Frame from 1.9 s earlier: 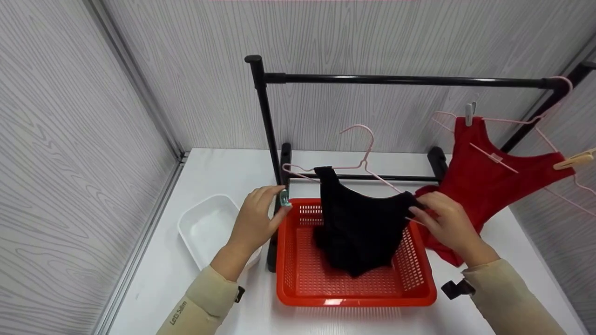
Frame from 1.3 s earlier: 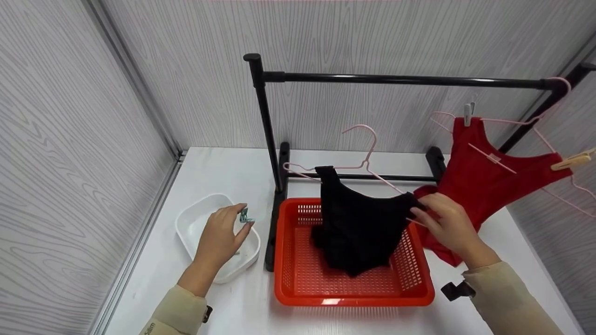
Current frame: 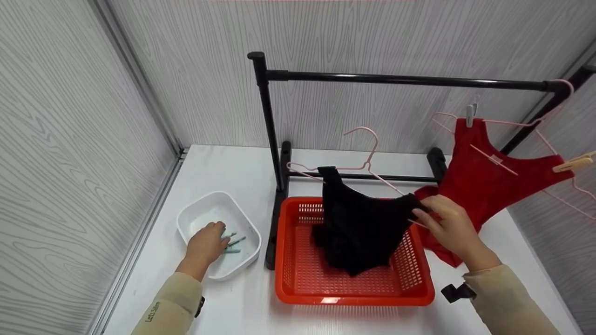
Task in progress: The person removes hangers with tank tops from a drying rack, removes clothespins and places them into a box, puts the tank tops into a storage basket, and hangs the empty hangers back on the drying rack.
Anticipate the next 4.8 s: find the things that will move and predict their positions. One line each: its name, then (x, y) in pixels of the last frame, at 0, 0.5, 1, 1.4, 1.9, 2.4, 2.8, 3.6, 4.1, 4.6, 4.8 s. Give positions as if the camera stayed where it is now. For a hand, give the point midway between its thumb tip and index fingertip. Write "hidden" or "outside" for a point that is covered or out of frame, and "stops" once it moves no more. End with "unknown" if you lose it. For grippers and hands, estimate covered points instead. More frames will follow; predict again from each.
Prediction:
left hand: (224, 229) (222, 232) (222, 235) (221, 232) (244, 203) (284, 174) (312, 168) (319, 180) (319, 181) (321, 180) (326, 181)
right hand: (411, 206) (411, 209) (411, 209) (413, 210) (412, 209) (410, 210) (408, 210) (411, 208) (411, 195) (396, 176) (377, 166)

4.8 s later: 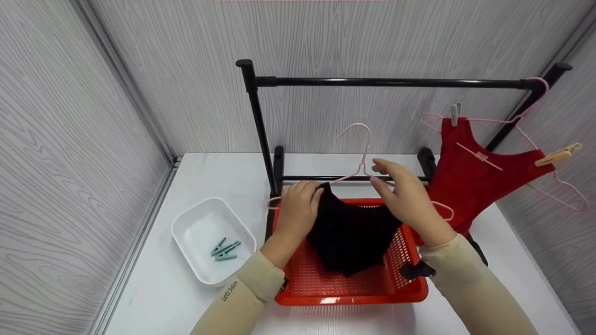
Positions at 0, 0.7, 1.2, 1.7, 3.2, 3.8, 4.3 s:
pink wire hanger: (361, 172) (361, 179) (364, 181) (371, 182) (388, 179) (381, 179) (376, 179)
left hand: (319, 183) (326, 181) (331, 185) (319, 184) (284, 198) (297, 218) (306, 227)
right hand: (368, 166) (349, 174) (352, 177) (359, 179) (377, 174) (369, 174) (364, 176)

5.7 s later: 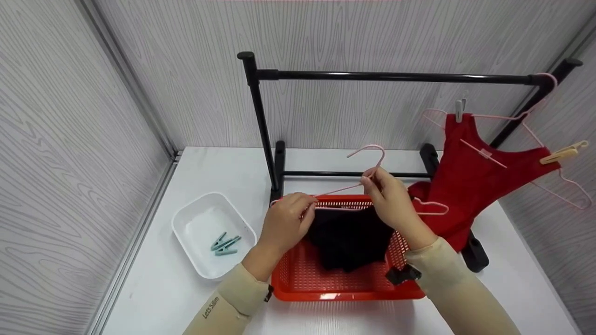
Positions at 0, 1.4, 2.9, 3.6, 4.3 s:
pink wire hanger: (370, 181) (365, 183) (355, 181) (344, 176) (338, 175)
left hand: (313, 199) (319, 191) (311, 189) (300, 186) (293, 184)
right hand: (358, 176) (370, 176) (401, 188) (421, 185) (422, 191)

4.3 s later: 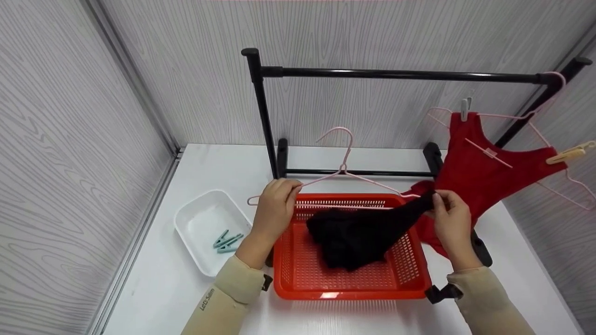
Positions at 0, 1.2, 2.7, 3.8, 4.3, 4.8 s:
pink wire hanger: (343, 173) (339, 172) (344, 178) (348, 178) (350, 178) (354, 178)
left hand: (297, 182) (295, 181) (300, 185) (304, 186) (307, 186) (301, 164)
right hand: (427, 190) (381, 212) (388, 203) (394, 189) (398, 189) (403, 188)

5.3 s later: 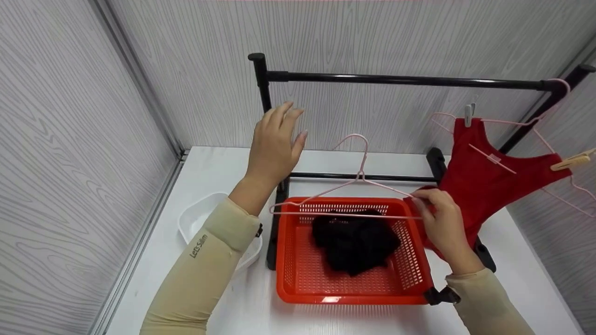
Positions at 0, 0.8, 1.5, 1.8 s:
pink wire hanger: (360, 181) (362, 178) (366, 140) hidden
left hand: (299, 116) (287, 85) (280, 85) unknown
right hand: (409, 193) (411, 190) (422, 154) unknown

